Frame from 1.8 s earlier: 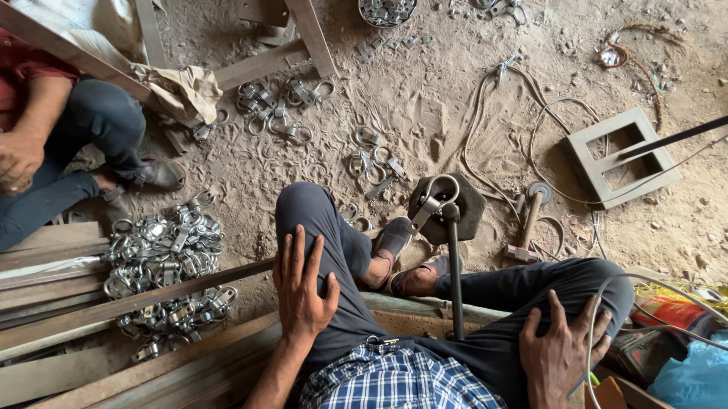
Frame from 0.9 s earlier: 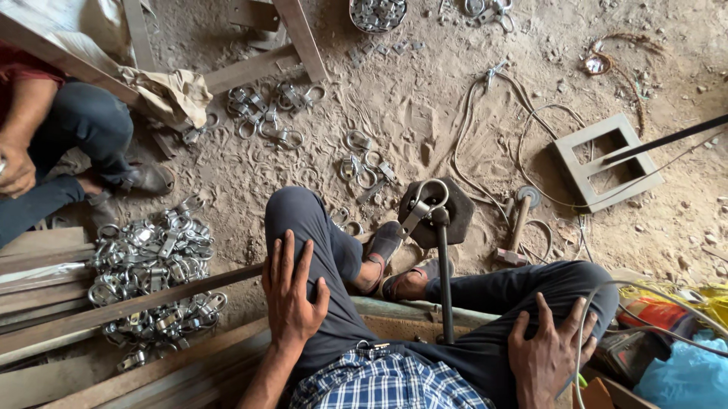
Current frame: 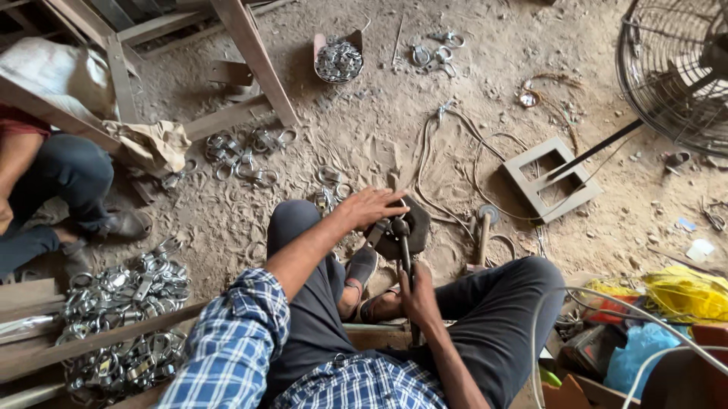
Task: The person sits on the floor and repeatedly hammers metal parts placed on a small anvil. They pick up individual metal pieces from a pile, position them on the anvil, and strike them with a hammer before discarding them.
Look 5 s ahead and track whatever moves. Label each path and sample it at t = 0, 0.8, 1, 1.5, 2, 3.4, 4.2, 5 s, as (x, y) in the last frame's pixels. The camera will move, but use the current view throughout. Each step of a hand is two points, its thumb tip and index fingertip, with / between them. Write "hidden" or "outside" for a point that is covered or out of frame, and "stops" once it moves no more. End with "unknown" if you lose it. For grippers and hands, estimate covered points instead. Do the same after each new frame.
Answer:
dark ball-peen hammer: (407, 267) (405, 254) (413, 249) (414, 249) (412, 249) (410, 252) (414, 250) (430, 225)
left hand: (372, 206)/(413, 207) (366, 233)/(357, 218) (381, 238)/(361, 217) (381, 238)/(363, 208) (381, 239)/(363, 209) (382, 239)/(364, 210) (381, 237)/(366, 208) (391, 249)/(364, 207)
right hand: (401, 273)/(407, 265) (404, 261)/(407, 253) (413, 257)/(413, 251) (413, 256)/(415, 260) (410, 258)/(408, 257) (410, 257)/(404, 257) (413, 255)/(410, 257) (426, 233)/(420, 238)

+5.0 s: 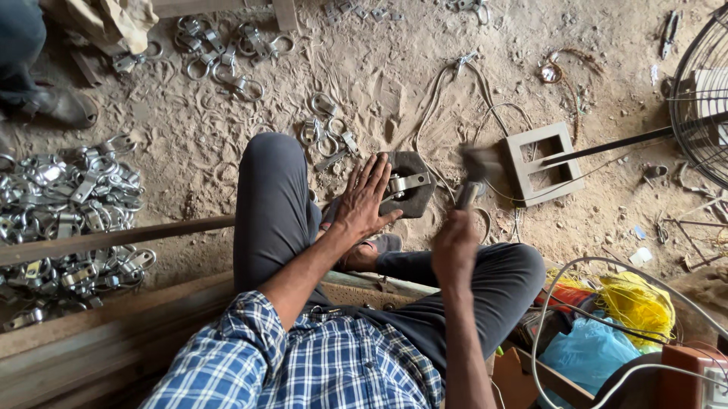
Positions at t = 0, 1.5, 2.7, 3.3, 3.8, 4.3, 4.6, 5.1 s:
dark ball-peen hammer: (464, 204) (423, 219) (505, 201) (439, 209) (505, 191) (455, 208) (440, 213) (443, 212)
shiny metal ring clamp: (405, 183) (389, 172) (411, 182) stops
left hand: (403, 214)/(387, 162) (370, 172)/(374, 168) (404, 202)/(398, 163) (408, 206)/(396, 163) (408, 212)/(395, 163) stops
right hand: (456, 211)/(444, 214) (425, 240)/(420, 236) (500, 214)/(484, 220) (439, 214)/(432, 228) (497, 204)/(480, 210) (454, 211)/(440, 231) (441, 218)/(434, 231) (441, 220)/(438, 230)

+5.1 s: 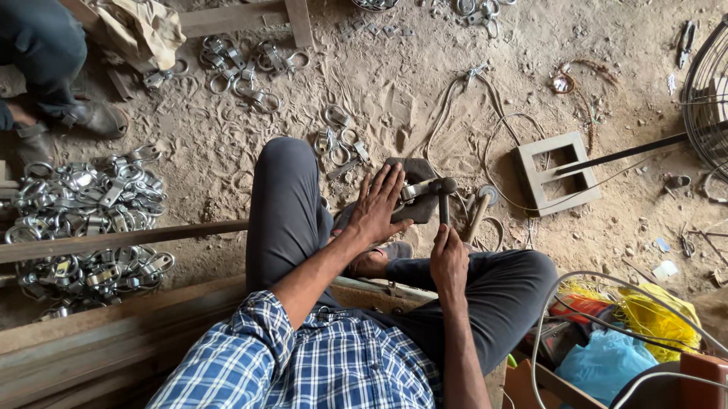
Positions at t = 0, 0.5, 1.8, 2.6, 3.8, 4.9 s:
dark ball-peen hammer: (445, 220) (444, 220) (443, 223) (440, 228) (437, 211) (443, 246)
shiny metal ring clamp: (414, 191) (413, 189) (412, 194) (397, 182) (410, 189) (404, 182)
left hand: (413, 225)/(400, 171) (409, 226)/(398, 170) (405, 233)/(398, 174) (377, 185)/(378, 172) (411, 221)/(393, 174) (399, 182)/(391, 185)
right hand: (443, 228)/(440, 238) (442, 228)/(443, 234) (438, 232)/(440, 240) (437, 236)/(445, 224) (438, 220)/(444, 193) (438, 260)/(449, 230)

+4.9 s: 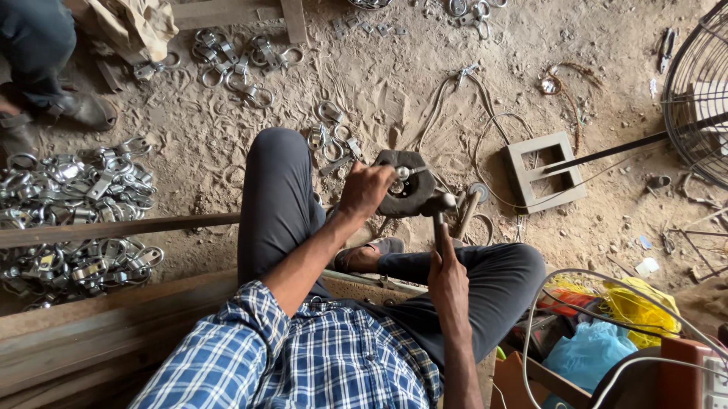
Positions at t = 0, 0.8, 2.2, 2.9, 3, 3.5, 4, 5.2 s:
dark ball-peen hammer: (440, 239) (453, 242) (489, 196) (430, 231) (429, 232) (438, 234) (427, 254) (447, 241)
shiny metal ring clamp: (402, 175) (413, 184) (410, 185) (408, 183) (401, 184) (377, 156) (387, 158) (405, 177)
left hand: (396, 175)/(388, 178) (404, 202)/(400, 168) (402, 202)/(395, 165) (401, 203)/(393, 170) (403, 199)/(392, 173) (370, 157)/(375, 165) (375, 158)/(374, 158) (391, 179)/(390, 147)
right hand: (435, 252)/(447, 222) (450, 251)/(460, 228) (472, 212)/(497, 186) (422, 256)/(434, 217) (422, 254)/(433, 217) (431, 254)/(444, 221) (424, 265)/(429, 237) (442, 249)/(454, 226)

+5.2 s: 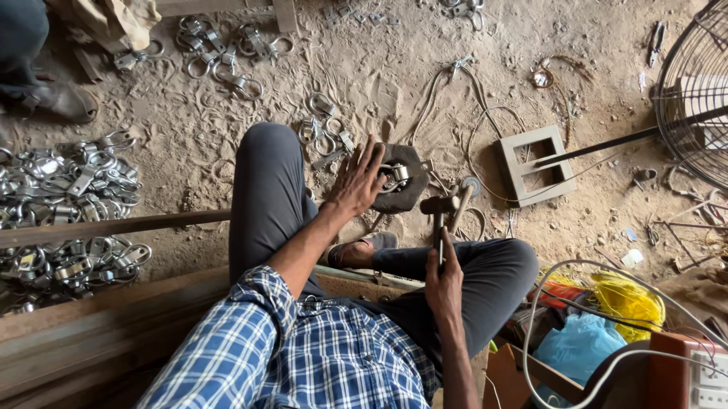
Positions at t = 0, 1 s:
dark ball-peen hammer: (439, 241) (438, 212)
left hand: (383, 177)/(381, 144) (393, 200)/(388, 156)
right hand: (433, 249)/(447, 226) (431, 226)/(444, 196)

